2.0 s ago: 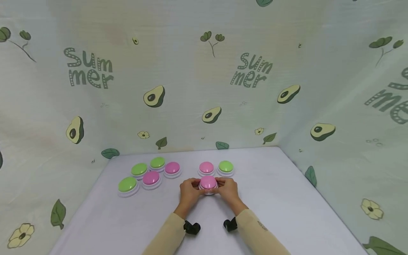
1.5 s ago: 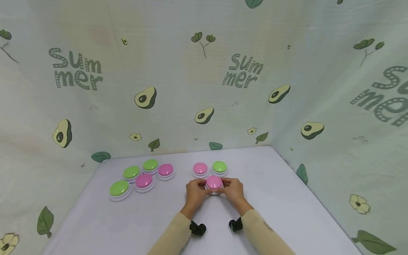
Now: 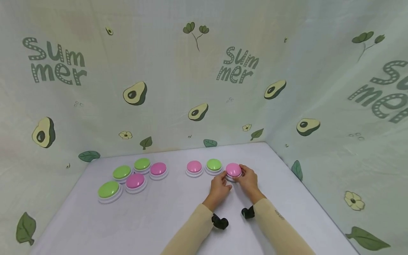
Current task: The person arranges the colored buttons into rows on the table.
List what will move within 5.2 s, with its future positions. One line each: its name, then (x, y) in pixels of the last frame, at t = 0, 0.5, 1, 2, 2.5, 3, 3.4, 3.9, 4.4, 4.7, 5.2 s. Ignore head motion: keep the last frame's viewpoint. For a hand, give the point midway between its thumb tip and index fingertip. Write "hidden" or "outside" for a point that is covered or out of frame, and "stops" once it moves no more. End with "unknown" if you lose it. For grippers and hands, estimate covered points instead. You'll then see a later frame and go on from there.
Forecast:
right hand: (240, 173) (240, 169) (239, 166) (237, 165) (238, 165) (237, 166) (237, 166) (238, 166) stops

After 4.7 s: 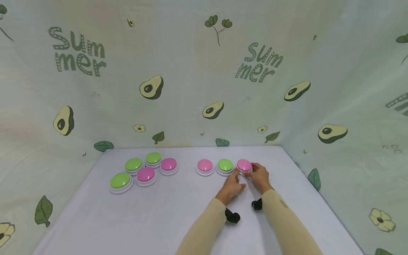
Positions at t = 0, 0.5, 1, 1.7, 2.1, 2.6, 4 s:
magenta button with white base: (146, 176) (146, 176) (146, 176) (146, 176) (147, 175) (149, 176) (160, 183)
left hand: (244, 178) (242, 184) (230, 195) (169, 181) (143, 174) (141, 178) (152, 188)
right hand: (251, 170) (252, 172) (245, 171) (194, 175) (176, 180) (167, 183) (161, 186)

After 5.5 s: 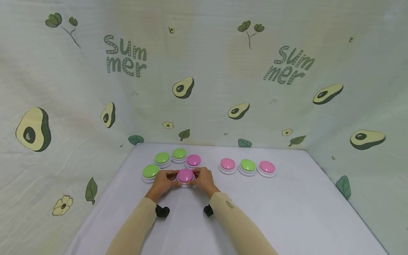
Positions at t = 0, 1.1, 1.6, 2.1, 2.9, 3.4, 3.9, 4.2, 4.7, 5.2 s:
magenta button with white base: (186, 177) (189, 178) (199, 178) (212, 178) (227, 182) (239, 182) (249, 183) (254, 183) (264, 184) (274, 184)
left hand: (180, 180) (183, 180) (194, 180) (206, 180) (222, 184) (233, 185) (241, 186) (246, 187) (256, 188) (266, 189)
right hand: (189, 179) (192, 180) (203, 180) (215, 182) (232, 185) (244, 186) (254, 187) (259, 187) (269, 188) (281, 189)

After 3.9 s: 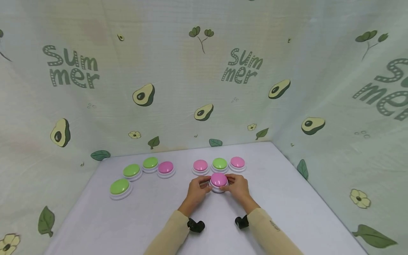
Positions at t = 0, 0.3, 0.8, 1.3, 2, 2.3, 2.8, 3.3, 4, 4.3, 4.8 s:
magenta button with white base: (219, 181) (224, 181) (233, 179) (242, 178) (252, 174) (255, 171) (257, 168) (257, 164) (256, 162) stops
left hand: (212, 185) (217, 185) (226, 185) (236, 184) (246, 181) (251, 179) (253, 177) (255, 173) (255, 171) stops
right hand: (224, 184) (229, 184) (238, 183) (249, 182) (259, 178) (262, 175) (264, 172) (265, 168) (263, 165) stops

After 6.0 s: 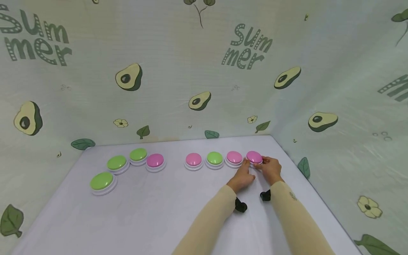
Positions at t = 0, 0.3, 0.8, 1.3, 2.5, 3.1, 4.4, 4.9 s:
magenta button with white base: (155, 161) (155, 161) (155, 161) (155, 161) (155, 161) (155, 161) (148, 170) (146, 174)
left hand: (254, 169) (254, 170) (257, 174) (254, 187) (161, 188) (140, 176) stops
right hand: (262, 162) (262, 163) (263, 164) (264, 166) (186, 169) (159, 168) (152, 175) (150, 178)

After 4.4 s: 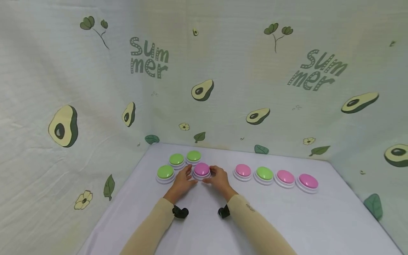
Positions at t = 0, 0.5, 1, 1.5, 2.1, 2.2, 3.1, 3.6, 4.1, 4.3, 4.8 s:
magenta button with white base: (201, 171) (200, 174) (200, 174) (200, 174) (200, 174) (200, 174) (200, 174) (201, 177) (204, 180) (206, 181) (214, 184)
left hand: (194, 175) (195, 175) (197, 176) (197, 177) (197, 177) (197, 177) (197, 177) (198, 180) (201, 184) (202, 185) (210, 188)
right hand: (207, 175) (205, 177) (205, 176) (205, 176) (206, 176) (206, 176) (206, 177) (208, 180) (211, 184) (212, 185) (220, 188)

